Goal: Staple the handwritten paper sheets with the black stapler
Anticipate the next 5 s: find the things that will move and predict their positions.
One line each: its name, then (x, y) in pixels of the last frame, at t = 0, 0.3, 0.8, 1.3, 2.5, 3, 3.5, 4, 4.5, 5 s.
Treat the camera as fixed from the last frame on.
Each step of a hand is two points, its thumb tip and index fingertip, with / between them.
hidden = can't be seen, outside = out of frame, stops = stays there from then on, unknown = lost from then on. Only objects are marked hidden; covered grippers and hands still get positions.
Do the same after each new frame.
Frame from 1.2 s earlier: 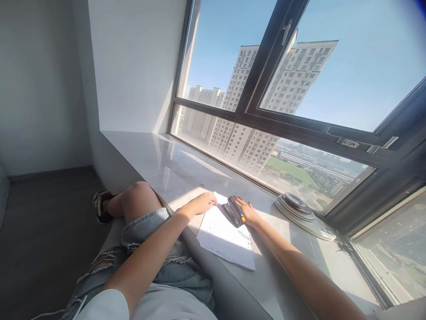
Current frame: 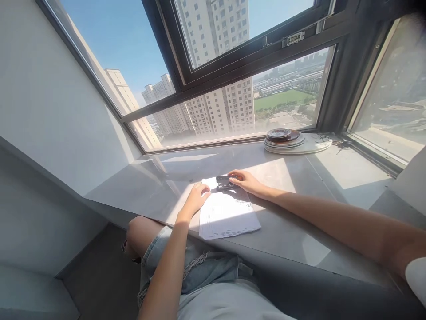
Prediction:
left hand: (210, 193)/(211, 192) (219, 192)/(219, 186) (217, 194)/(211, 184) (214, 192)/(210, 182) (207, 185)/(207, 181) (206, 185)/(209, 182) (219, 195)/(216, 185) (218, 197)/(220, 190) (192, 176)/(195, 180) (195, 187)/(199, 186)
right hand: (230, 178)/(228, 177) (237, 174)/(232, 176) (237, 175)/(233, 176) (232, 184)/(228, 181) (232, 181)/(228, 179) (228, 188)/(228, 185) (225, 196)/(215, 193) (227, 197)/(220, 201) (239, 171)/(237, 174) (250, 169)/(247, 167)

